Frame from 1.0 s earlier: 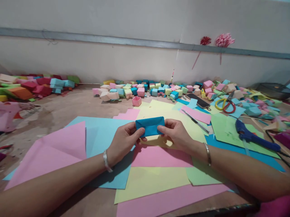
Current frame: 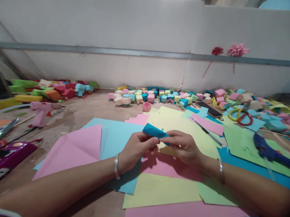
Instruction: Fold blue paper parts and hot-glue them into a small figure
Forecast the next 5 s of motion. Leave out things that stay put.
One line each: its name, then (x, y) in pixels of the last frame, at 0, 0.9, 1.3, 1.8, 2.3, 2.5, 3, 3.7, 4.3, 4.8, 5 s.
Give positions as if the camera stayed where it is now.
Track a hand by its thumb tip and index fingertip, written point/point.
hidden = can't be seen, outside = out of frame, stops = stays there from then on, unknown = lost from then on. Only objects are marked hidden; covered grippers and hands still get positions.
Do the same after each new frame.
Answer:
folded blue paper: (155, 133) (162, 144) (162, 140) (162, 140) (163, 140) (164, 141) (164, 141) (165, 141) (165, 148) (159, 149) (159, 154)
left hand: (159, 139)/(158, 144) (155, 150)/(162, 145) (153, 146)/(164, 134) (152, 146)/(163, 134) (159, 149)/(167, 137) (160, 148)/(167, 142) (161, 147)/(166, 147) (160, 147)/(167, 145) (162, 151)/(167, 152) (159, 143)/(156, 151) (160, 146)/(159, 154)
right hand: (168, 145)/(160, 142) (168, 146)/(171, 144) (170, 142)/(168, 136) (170, 141)/(170, 140) (172, 138)/(171, 138) (173, 137)/(175, 140) (172, 138)/(175, 140) (172, 137)/(174, 128) (173, 140)/(172, 144) (162, 149)/(169, 150) (164, 148)/(173, 156)

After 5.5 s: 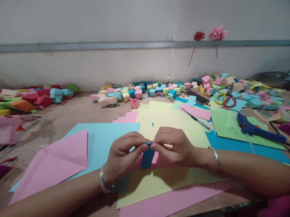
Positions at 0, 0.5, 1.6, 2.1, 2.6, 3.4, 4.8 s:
folded blue paper: (148, 155) (150, 147) (144, 133) (146, 136) (150, 140) (150, 144) (154, 152)
left hand: (148, 145)/(152, 147) (149, 138)/(149, 141) (148, 138)/(152, 136) (148, 139)/(150, 137) (149, 144)/(153, 142) (149, 143)/(153, 146) (156, 157)/(155, 163)
right hand: (152, 146)/(157, 154) (153, 141)/(161, 146) (152, 144)/(152, 148) (154, 139)/(153, 132) (158, 137)/(160, 144) (154, 140)/(150, 139) (158, 141)/(161, 149)

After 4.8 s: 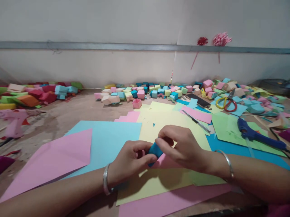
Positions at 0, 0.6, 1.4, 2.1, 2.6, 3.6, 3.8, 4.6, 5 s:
folded blue paper: (155, 151) (154, 142) (156, 142) (152, 145) (156, 142) (156, 138) (153, 143) (153, 140) (146, 137)
left hand: (157, 156)/(155, 162) (155, 150)/(154, 141) (150, 150)/(151, 152) (152, 164)/(151, 156) (152, 164)/(152, 154) (149, 156)/(151, 156) (148, 159)/(151, 153) (145, 141)/(151, 136) (141, 136)/(146, 135)
right hand: (160, 140)/(163, 148) (160, 130)/(161, 133) (164, 134)/(162, 133) (164, 146)/(163, 150) (172, 142)/(173, 145) (155, 152)/(152, 150) (164, 147)/(161, 143) (164, 139)/(160, 140) (157, 133)/(153, 131)

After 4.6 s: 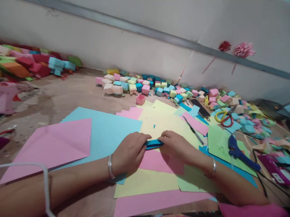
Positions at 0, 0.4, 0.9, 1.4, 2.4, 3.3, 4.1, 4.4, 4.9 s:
folded blue paper: (153, 144) (148, 142) (150, 144) (148, 140) (149, 136) (150, 135) (150, 135) (150, 135) (150, 137)
left hand: (146, 145)/(152, 140) (143, 140)/(148, 139) (143, 141)/(147, 130) (145, 137)/(145, 129) (145, 147)/(145, 149) (146, 138)/(149, 136) (145, 136)/(146, 137) (144, 135)/(146, 128) (143, 135)/(150, 127)
right hand: (163, 145)/(159, 144) (159, 139)/(155, 137) (158, 140)/(155, 138) (158, 145)/(156, 149) (160, 142)/(158, 144) (157, 140)/(156, 139) (158, 136)/(158, 139) (158, 137)/(158, 138) (158, 135)/(160, 122)

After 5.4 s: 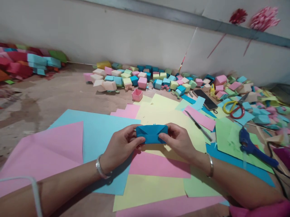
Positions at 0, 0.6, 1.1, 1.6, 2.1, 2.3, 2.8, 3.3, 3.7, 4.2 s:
folded blue paper: (152, 134) (153, 134) (149, 129) (149, 129) (153, 132) (156, 128) (155, 130) (150, 138) (150, 140) (151, 136)
left hand: (146, 137)/(145, 131) (148, 138)/(146, 133) (144, 132)/(140, 132) (142, 132)/(138, 134) (143, 132)/(139, 126) (144, 137)/(139, 132) (145, 138)/(138, 139) (147, 141)/(143, 141) (145, 139)/(146, 137) (142, 139)/(146, 134)
right hand: (160, 136)/(163, 135) (160, 135)/(164, 136) (162, 135)/(165, 130) (162, 136)/(166, 137) (161, 134)/(166, 137) (162, 131)/(166, 133) (162, 133)/(166, 135) (157, 140)/(161, 140) (158, 140)/(155, 136) (163, 140)/(161, 139)

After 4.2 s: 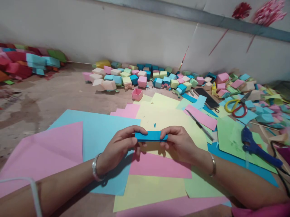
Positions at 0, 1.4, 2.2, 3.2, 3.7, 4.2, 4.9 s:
folded blue paper: (151, 136) (146, 142) (155, 150) (153, 147) (155, 150) (154, 149) (156, 154)
left hand: (141, 139)/(146, 134) (151, 149)/(153, 151) (149, 155)/(159, 153) (148, 154)/(158, 149) (149, 154)/(158, 148) (152, 153)/(157, 159) (153, 159)/(157, 163)
right hand: (164, 140)/(161, 139) (151, 151)/(159, 157) (160, 155)/(157, 149) (166, 148)/(161, 148) (163, 154)/(160, 153) (166, 144)/(167, 136) (160, 150)/(163, 155)

